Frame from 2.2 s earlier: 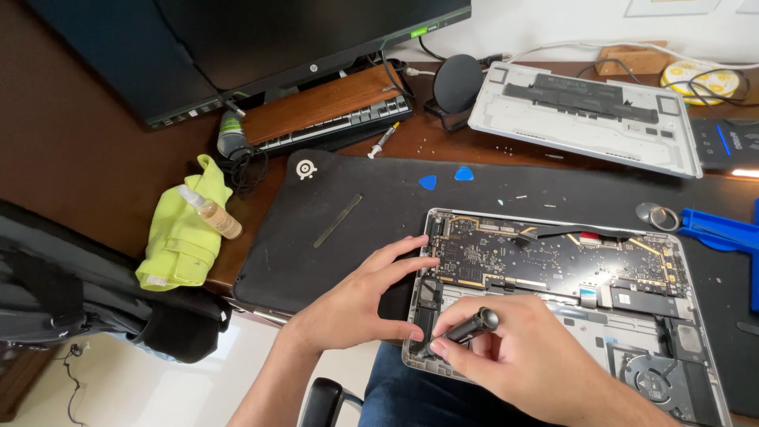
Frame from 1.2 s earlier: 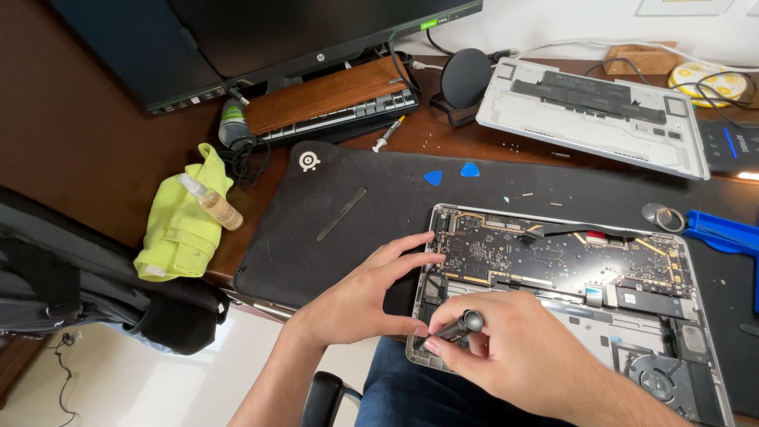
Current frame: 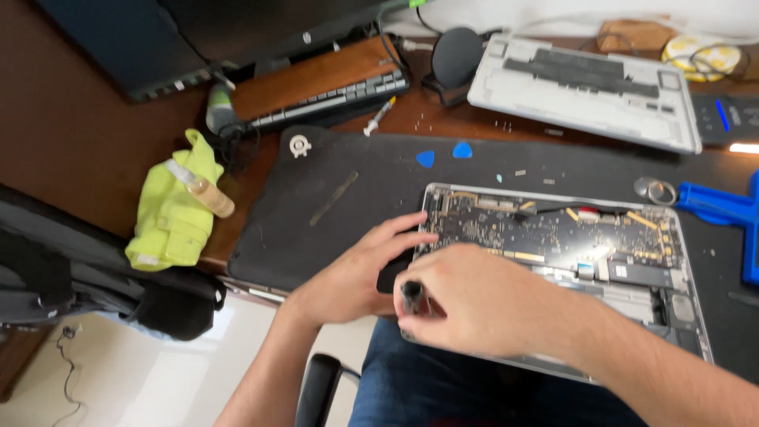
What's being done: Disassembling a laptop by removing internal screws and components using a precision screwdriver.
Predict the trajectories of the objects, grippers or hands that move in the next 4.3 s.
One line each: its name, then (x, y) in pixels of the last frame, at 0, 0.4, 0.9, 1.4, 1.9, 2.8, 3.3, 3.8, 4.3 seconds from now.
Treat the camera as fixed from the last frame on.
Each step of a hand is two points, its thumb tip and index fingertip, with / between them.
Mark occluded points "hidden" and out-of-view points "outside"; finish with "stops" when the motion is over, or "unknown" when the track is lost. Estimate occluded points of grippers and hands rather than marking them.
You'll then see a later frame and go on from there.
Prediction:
left hand: (413, 313)/(434, 239) (416, 312)/(429, 243) (406, 307)/(428, 248) (414, 350)/(406, 318) (400, 350)/(412, 312) (409, 344)/(414, 290) (391, 351)/(397, 342) (376, 327)/(387, 283) (392, 340)/(404, 329)
right hand: (404, 324)/(411, 330) (394, 329)/(412, 324) (393, 321)/(442, 326) (381, 324)/(458, 350) (395, 320)/(451, 310) (397, 322)/(428, 293) (385, 324)/(406, 307) (381, 324)/(429, 288) (411, 320)/(424, 316)

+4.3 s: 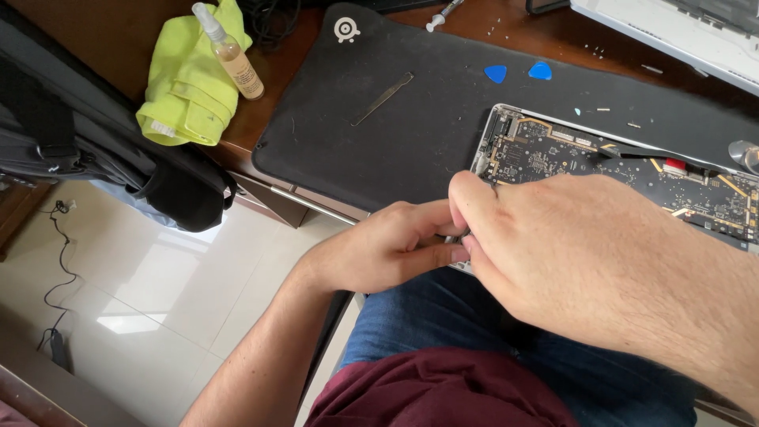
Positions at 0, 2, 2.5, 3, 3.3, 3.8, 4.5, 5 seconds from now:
left hand: (467, 254)/(479, 245) (491, 241)/(511, 201) (525, 83)/(528, 74) (536, 64)/(523, 72) (535, 58)/(525, 66) (690, 66)/(696, 65) (682, 67)/(691, 66) (687, 61)/(691, 55)

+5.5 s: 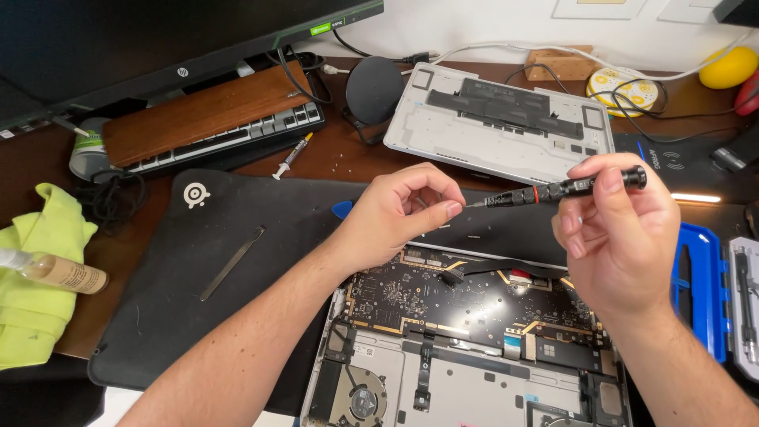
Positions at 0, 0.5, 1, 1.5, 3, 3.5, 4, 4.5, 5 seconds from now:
black precision screwdriver: (555, 192) (554, 194) (553, 195) (551, 194) (551, 196) (548, 195) (548, 201) (551, 201) (586, 198)
tiny screw: (464, 206) (463, 207) (463, 208) (462, 205) (461, 204) (460, 203) (461, 204) (461, 204) (487, 206)
right hand: (607, 172)/(579, 181) (606, 180)/(579, 184) (604, 179)/(578, 184) (602, 185)/(582, 184) (598, 189)/(581, 186) (593, 191)/(576, 187) (543, 201)/(532, 192) (547, 198)/(532, 193) (597, 195)/(574, 191)

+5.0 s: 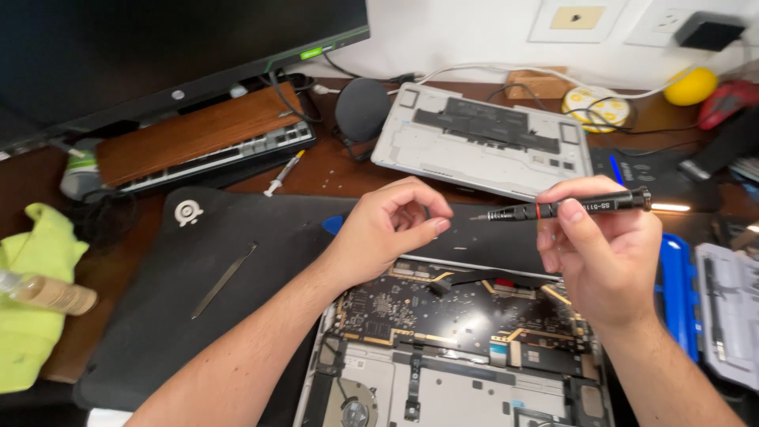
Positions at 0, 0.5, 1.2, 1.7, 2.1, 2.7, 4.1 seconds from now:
black precision screwdriver: (561, 209) outside outside outside outside outside outside
tiny screw: (471, 218) (654, 418) outside hidden hidden hidden hidden
left hand: (445, 223)/(446, 219) (517, 369)/(532, 339) outside outside outside outside outside
right hand: (570, 206)/(550, 203) outside outside outside outside outside outside

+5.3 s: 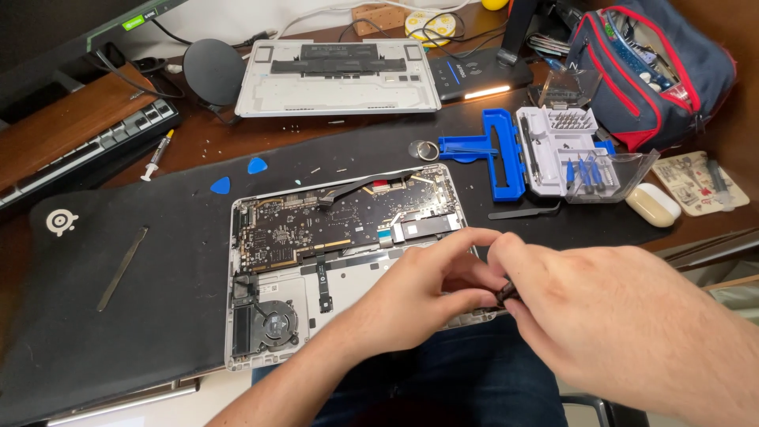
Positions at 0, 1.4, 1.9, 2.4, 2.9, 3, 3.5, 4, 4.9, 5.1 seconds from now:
black precision screwdriver: (508, 291) hidden (502, 295) (512, 304) (535, 299) (546, 287) (470, 103) (415, 72) (447, 79) (451, 81)
left hand: (489, 299)/(508, 250) (490, 308)/(521, 242) (468, 303)/(514, 249) (466, 311)/(492, 254) (319, 249)/(335, 225) (258, 226)/(267, 208) (196, 190)/(195, 202) (182, 188)/(183, 196) (220, 123)/(217, 113) (211, 117)/(215, 110)
right hand: (524, 306)/(526, 288) (501, 303)/(536, 281) (502, 308)/(530, 291) (514, 323)/(522, 295) (531, 304)/(533, 302) (538, 296)/(536, 295) (488, 79)/(470, 93) (428, 44)/(415, 56) (449, 64)/(447, 62) (451, 64)/(454, 68)

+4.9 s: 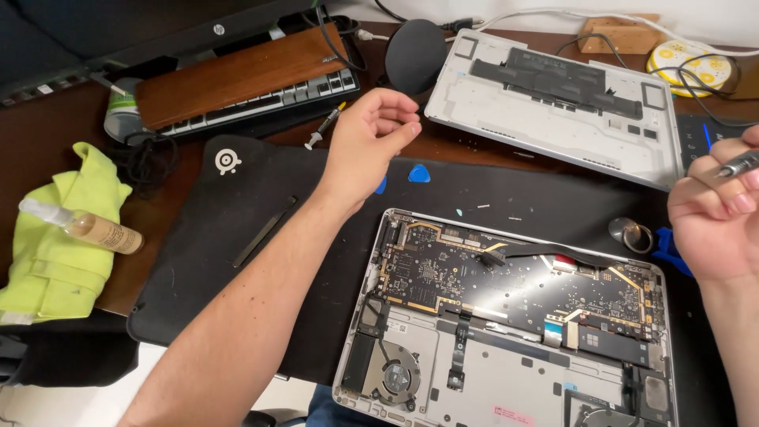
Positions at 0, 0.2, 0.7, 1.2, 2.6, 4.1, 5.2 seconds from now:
black precision screwdriver: (742, 165) (742, 167) (753, 164) (734, 167) (606, 199) (699, 171) (694, 176)
black flex ribbon cable: (548, 249) (548, 249) (548, 249) (548, 249) (557, 199) (608, 193) (605, 194)
left hand: (416, 125)/(419, 113) (411, 116)/(417, 108) (405, 112)/(404, 99) (419, 117)/(419, 109) (432, 134)/(433, 120) (458, 161)/(458, 144) (448, 170)/(460, 143)
right hand: (755, 145)/outside (756, 145)/outside outside (751, 151)/outside (569, 188)/(568, 188) (658, 155)/(665, 145) (655, 160)/(655, 148)

